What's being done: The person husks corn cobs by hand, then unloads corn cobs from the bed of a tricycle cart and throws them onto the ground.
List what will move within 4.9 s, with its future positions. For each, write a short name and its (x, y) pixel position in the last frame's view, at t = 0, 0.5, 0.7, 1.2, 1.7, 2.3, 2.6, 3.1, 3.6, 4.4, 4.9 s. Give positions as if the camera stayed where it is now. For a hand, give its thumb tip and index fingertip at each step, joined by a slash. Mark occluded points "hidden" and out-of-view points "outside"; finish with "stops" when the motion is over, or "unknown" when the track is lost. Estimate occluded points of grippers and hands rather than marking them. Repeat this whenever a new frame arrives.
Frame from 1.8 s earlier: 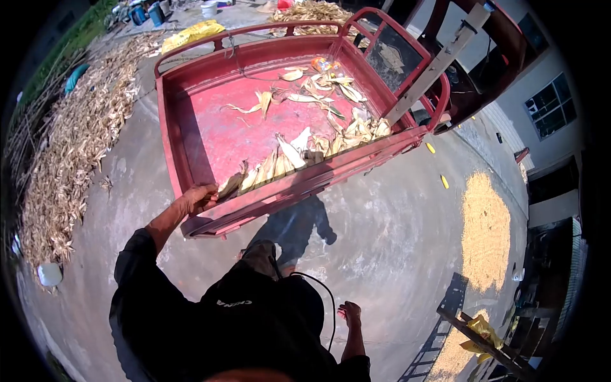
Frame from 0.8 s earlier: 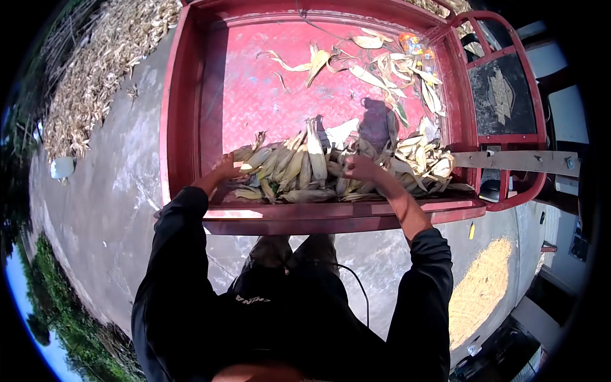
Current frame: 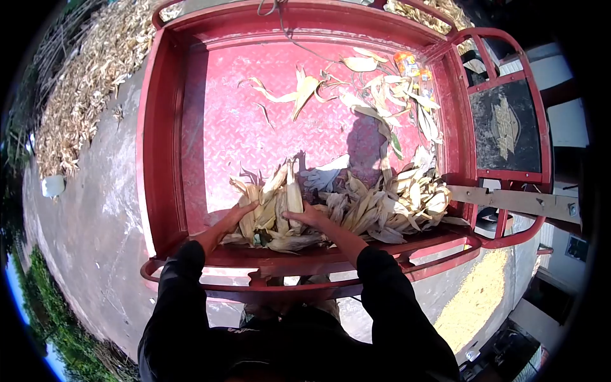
bunch of unhusked corn cobs: (271, 205) (285, 201) (306, 155) (335, 57) (335, 57) (335, 57) (335, 57) hidden hidden hidden hidden
unhusked corn cob: hidden hidden hidden (287, 206) (293, 211) (271, 101) hidden hidden hidden hidden hidden
pair of unhusked corn cobs: hidden hidden hidden (302, 161) (292, 161) (324, 121) hidden hidden hidden hidden hidden
large bunch of unhusked corn cobs: hidden hidden hidden (339, 216) (339, 216) (339, 216) (339, 216) (348, 217) (340, 211) (334, 211) (375, 69)
left hand: (256, 204)/(259, 201) (276, 195)/(280, 194) (316, 131)/(303, 122) (275, 225)/(267, 213) (295, 225)/(285, 210) (274, 107)/(269, 113) (297, 212)/(287, 220) (287, 225)/(286, 245) (301, 227)/(295, 232) (331, 207)/(335, 214) (350, 60)/(342, 64)
right hand: (285, 214)/(291, 205) (289, 194)/(287, 191) (321, 146)/(312, 141) (346, 189)/(349, 173) (307, 172)/(304, 156) (320, 131)/(321, 128) (371, 173)/(378, 162) (381, 210)/(385, 193) (359, 203)/(358, 200) (345, 199)/(333, 211) (425, 98)/(412, 98)

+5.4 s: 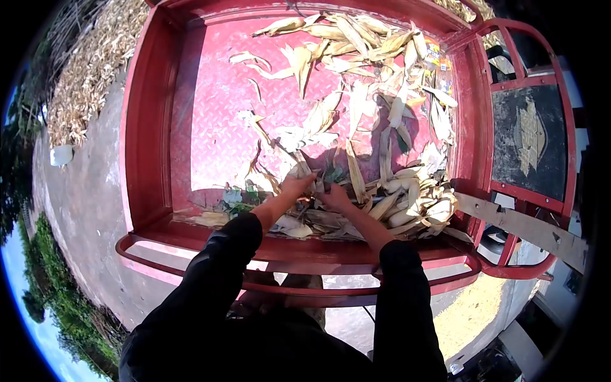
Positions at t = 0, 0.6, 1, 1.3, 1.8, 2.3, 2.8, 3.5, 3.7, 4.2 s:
white work glove: (301, 138) (301, 135) (319, 81) hidden hidden hidden hidden hidden hidden hidden
unhusked corn cob: (296, 167) (278, 149) hidden hidden hidden hidden hidden hidden hidden hidden
unhusked corn cob: hidden hidden (286, 203) (276, 195) (258, 83) hidden hidden hidden hidden hidden
short pale corn cob: hidden hidden hidden hidden (290, 223) (294, 224) (261, 183) (206, 153) (241, 160) (379, 180)
left hand: (314, 174)/(308, 182) (286, 153)/(284, 157) (285, 184)/(288, 175) (290, 208)/(295, 200) (272, 87)/(260, 78) (281, 225)/(285, 213) (258, 195)/(253, 178) (211, 167)/(200, 155) (250, 177)/(242, 166) (388, 196)/(378, 179)
right hand: (315, 195)/(323, 192) (310, 120)/(314, 108) (338, 77)/(346, 64) (343, 223)/(337, 205) (335, 232)/(338, 216) (392, 108)/(383, 102) (338, 236)/(340, 223) (378, 227)/(382, 220) (419, 221)/(425, 219) (428, 219)/(431, 213)

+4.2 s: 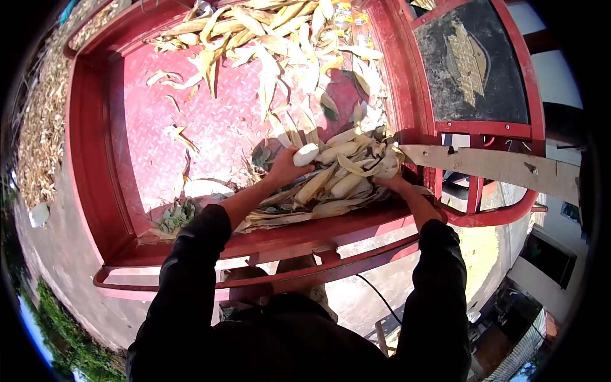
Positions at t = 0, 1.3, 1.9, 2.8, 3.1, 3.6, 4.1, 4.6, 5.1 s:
short pale corn cob: (305, 155) (306, 102) (211, 55) stops
bundle of corn cobs and husks: (348, 170) (325, 125) (261, 32) (261, 32) (261, 32) hidden hidden hidden hidden
unhusked corn cob: hidden hidden (261, 165) (269, 135) (270, 134) hidden hidden hidden hidden
pale corn cob with loose husk: hidden hidden (366, 148) (375, 140) (373, 141) (371, 143) (383, 139) (378, 154) (375, 104)
unhusked corn cob: hidden hidden hidden hidden hidden (280, 211) (275, 218) (259, 211) (234, 181)
left hand: (312, 168)/(299, 154) (326, 114)/(312, 86) (259, 149)/(240, 142) (285, 143)/(268, 149) (281, 145)/(269, 143) (271, 223)/(272, 207) (266, 226)/(271, 211) (252, 223)/(250, 206) (241, 196)/(229, 177)
right hand: (374, 181)/(379, 173) (335, 100)/(334, 100) (368, 142)/(374, 124) (375, 153)/(387, 142) (378, 155)/(386, 146) (376, 158)/(383, 145) (380, 154)/(375, 156) (375, 167)/(374, 157) (370, 118)/(376, 105)

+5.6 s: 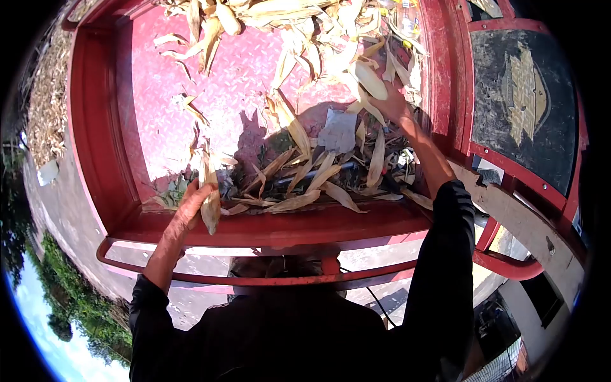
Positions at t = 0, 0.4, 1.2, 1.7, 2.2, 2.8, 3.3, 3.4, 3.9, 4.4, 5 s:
tan unhusked corn cob: (294, 202) (259, 208) (122, 194) (84, 308) (121, 320) (97, 307) (74, 275) (67, 271) (33, 216) (28, 158) hidden
pale corn cob with hanging husk: hidden (345, 194) (343, 177) (227, 279) (134, 290) (89, 294) (76, 269) (70, 265) (36, 213) (26, 154) hidden
left hand: (213, 187)/(215, 181) (245, 221)/(254, 201) (129, 187)/(131, 174) (73, 289)/(77, 271) (116, 315)/(116, 304) (102, 311)/(89, 305) (80, 279)/(66, 274) (71, 273)/(58, 268) (40, 224)/(27, 218) (17, 151)/(23, 135) unknown
right hand: (371, 99)/(376, 84) (358, 205)/(354, 188) (346, 195)/(361, 186) (229, 298)/(239, 282) (144, 305)/(149, 295) (91, 300)/(95, 296) (75, 271)/(78, 268) (69, 267)/(72, 264) (38, 225)/(40, 212) (27, 173)/(30, 152) (26, 95)/(33, 80)

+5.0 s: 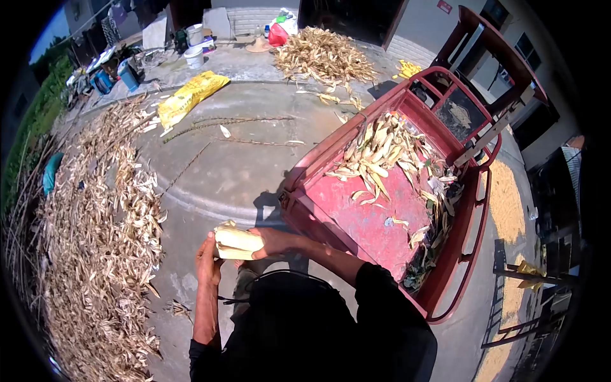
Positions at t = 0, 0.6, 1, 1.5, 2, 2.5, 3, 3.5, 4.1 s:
tan unhusked corn cob: (234, 252) (211, 157) (245, 111) (286, 108) (306, 116) (337, 106) hidden hidden hidden
pale corn cob with hanging husk: (240, 239) (229, 150) (261, 111) (299, 108) (318, 114) (346, 105) hidden hidden hidden
left hand: (210, 236)/(218, 238) (200, 137)/(206, 140) (190, 150)/(190, 153) (200, 191)/(198, 191) (216, 116)/(217, 118) (258, 113)/(258, 116) (271, 91)/(271, 93) (295, 74)/(293, 72) (320, 68)/(320, 69)
right hand: (256, 259)/(246, 243) (221, 166)/(227, 160) (250, 117)/(249, 121) (290, 109)/(287, 116) (309, 116)/(307, 121) (339, 108)/(339, 110) (350, 7)/(361, 8) (373, 67)/(374, 70) (382, 136)/(399, 147)

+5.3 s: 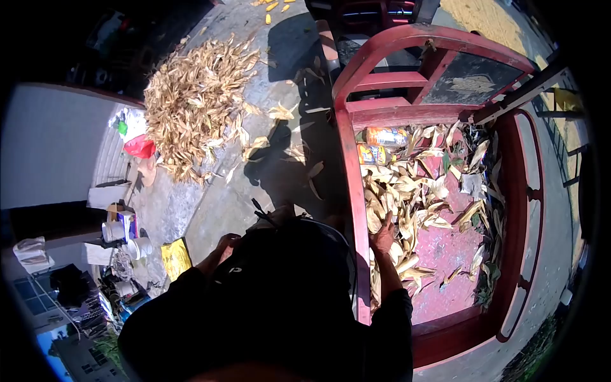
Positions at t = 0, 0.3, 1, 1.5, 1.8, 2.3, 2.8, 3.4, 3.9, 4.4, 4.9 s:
handful of unhusked corn cobs: (382, 218) (384, 214) (431, 184) (276, 146) (136, 74) hidden hidden hidden hidden hidden hidden
handful of brownish corn cobs: hidden hidden hidden hidden hidden hidden (399, 240) (409, 221) (400, 221) (433, 233) (398, 199)
left hand: (238, 237)/(241, 236) (243, 240)/(245, 241) (255, 238)/(254, 241) (238, 247)/(234, 250) (228, 252)/(228, 252) (231, 232)/(230, 234) (224, 189)/(225, 189) (228, 242)/(228, 240) (233, 235)/(234, 233) (249, 233)/(249, 234) (252, 223)/(254, 225)
right hand: (363, 231)/(393, 212) (371, 227)/(394, 213) (425, 198)/(419, 187) (273, 154)/(278, 148) (129, 62)/(135, 65) (239, 129)/(244, 124) (385, 253)/(412, 240) (383, 224)/(401, 221) (378, 229)/(389, 228) (426, 242)/(428, 241) (454, 207)/(465, 194)

